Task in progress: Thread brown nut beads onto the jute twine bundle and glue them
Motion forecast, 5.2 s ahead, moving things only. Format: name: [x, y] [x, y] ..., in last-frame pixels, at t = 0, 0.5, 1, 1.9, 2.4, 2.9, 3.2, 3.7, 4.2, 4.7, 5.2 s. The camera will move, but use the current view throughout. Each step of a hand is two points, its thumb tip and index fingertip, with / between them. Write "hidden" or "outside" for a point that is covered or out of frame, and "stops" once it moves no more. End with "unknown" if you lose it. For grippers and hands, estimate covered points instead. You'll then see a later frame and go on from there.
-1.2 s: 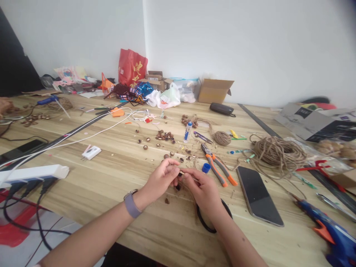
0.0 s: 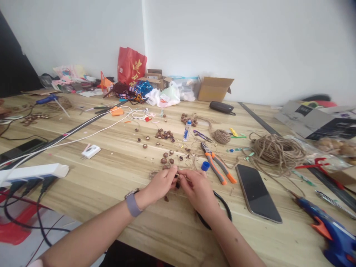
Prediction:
brown nut bead: [176, 176] [176, 174] [174, 173] [177, 176] [178, 175] [183, 170] [183, 170] [180, 173] stops
left hand: [179, 165]/[177, 183] [178, 164]/[178, 178] [177, 161]/[173, 179] [179, 167]/[176, 182] [177, 163]/[175, 184] [175, 163]/[172, 175] [177, 167]/[177, 165] [181, 167]/[178, 170] stops
right hand: [181, 176]/[174, 175] [182, 175]/[175, 170] [179, 176]/[174, 171] [180, 176]/[175, 182] [181, 173]/[176, 185] [185, 169]/[183, 178] [185, 169]/[182, 178] [184, 171]/[181, 183] [183, 172]/[179, 182] stops

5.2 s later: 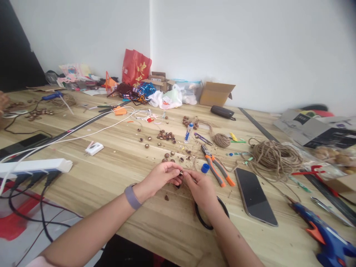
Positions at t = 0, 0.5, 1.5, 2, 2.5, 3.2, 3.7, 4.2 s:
brown nut bead: [180, 174] [180, 174] [174, 168] [174, 165] [173, 164] [176, 167] [178, 169] [178, 170]
clear glue bottle with blue top: [188, 133] [188, 133] [188, 133] [188, 133] [198, 128] [198, 171] [196, 171] [192, 172]
thin wooden stick: [184, 174] hidden hidden [198, 173] [198, 173] hidden hidden hidden
left hand: [183, 171]/[181, 170] [183, 171]/[182, 171] [175, 166]/[176, 164] [173, 164]/[175, 160] [171, 163]/[173, 160] [175, 168]/[176, 162] [176, 172]/[179, 165] [178, 172]/[177, 166]
right hand: [183, 172]/[179, 180] [184, 173]/[179, 174] [197, 165]/[195, 166] [191, 133]/[194, 132] [196, 128]/[196, 125] [197, 175]/[196, 165] [197, 176]/[192, 168] [197, 175]/[192, 168]

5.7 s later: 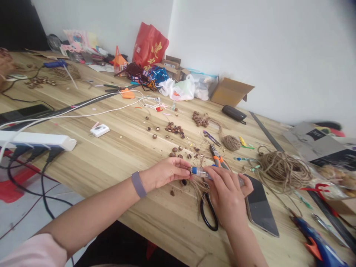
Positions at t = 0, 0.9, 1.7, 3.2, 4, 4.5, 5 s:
brown nut bead: [190, 172] [190, 172] [190, 172] [187, 168] [189, 168] [187, 169] [187, 161]
clear glue bottle with blue top: [209, 175] [212, 175] [212, 175] [215, 169] [208, 167] [209, 167] [213, 171]
left hand: [193, 174]/[189, 166] [193, 174]/[189, 166] [193, 174]/[188, 167] [186, 164]/[188, 166] [187, 164]/[190, 168] [186, 165]/[189, 167] [185, 160]/[187, 158]
right hand: [211, 177]/[204, 169] [214, 179]/[204, 169] [213, 179]/[203, 168] [216, 172]/[206, 164] [210, 168]/[203, 164] [210, 169]/[204, 163] unknown

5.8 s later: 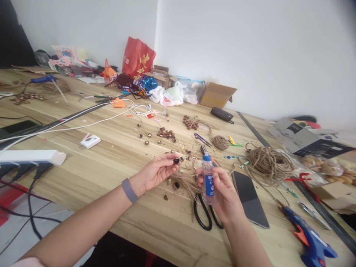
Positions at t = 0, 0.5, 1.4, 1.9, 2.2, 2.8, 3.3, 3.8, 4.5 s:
brown nut bead: [176, 161] [176, 161] [177, 162] [177, 162] [177, 162] [181, 168] [182, 171] [184, 175] [184, 177]
clear glue bottle with blue top: [208, 179] [207, 179] [204, 179] [203, 179] [202, 180] [205, 172] [206, 175] [211, 176] [213, 177]
left hand: [174, 163]/[176, 156] [175, 164]/[176, 156] [175, 164]/[178, 157] [177, 165]/[178, 157] [177, 165]/[178, 157] [180, 169]/[180, 163] [184, 171]/[182, 170] [185, 171]/[186, 176] [185, 173]/[186, 174]
right hand: [216, 176]/[212, 172] [211, 179]/[209, 173] [207, 179]/[207, 171] [204, 179]/[199, 169] [203, 179]/[197, 170] [207, 176]/[199, 168] [210, 178]/[198, 171] [211, 178]/[198, 173] [211, 180]/[198, 175]

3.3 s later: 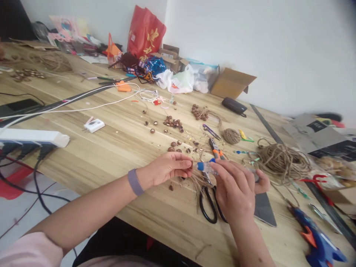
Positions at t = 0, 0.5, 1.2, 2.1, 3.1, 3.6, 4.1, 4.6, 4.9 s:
brown nut bead: [192, 164] [194, 168] stops
clear glue bottle with blue top: [218, 171] [224, 172] [227, 173] stops
left hand: [195, 164]/[192, 163] [195, 164]/[195, 170] [195, 166]/[196, 168] [196, 168]/[195, 169] [196, 171]/[196, 167] [196, 172]/[197, 169] [197, 173]/[195, 168] stops

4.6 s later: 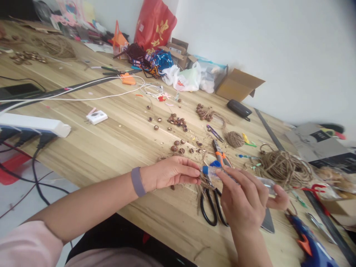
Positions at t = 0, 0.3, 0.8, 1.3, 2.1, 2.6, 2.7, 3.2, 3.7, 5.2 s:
brown nut bead: [200, 174] [200, 173] [199, 171] [199, 170] [198, 168] [197, 167] [197, 167] [197, 168] [198, 170] [199, 171]
left hand: [203, 174]/[200, 169] [202, 173]/[199, 169] [201, 171]/[198, 166] [200, 170]/[195, 165] [199, 167]/[193, 162] [200, 167]/[192, 162] [200, 167]/[192, 162] [201, 167]/[192, 162] [202, 171]/[194, 166] [202, 172]/[198, 166]

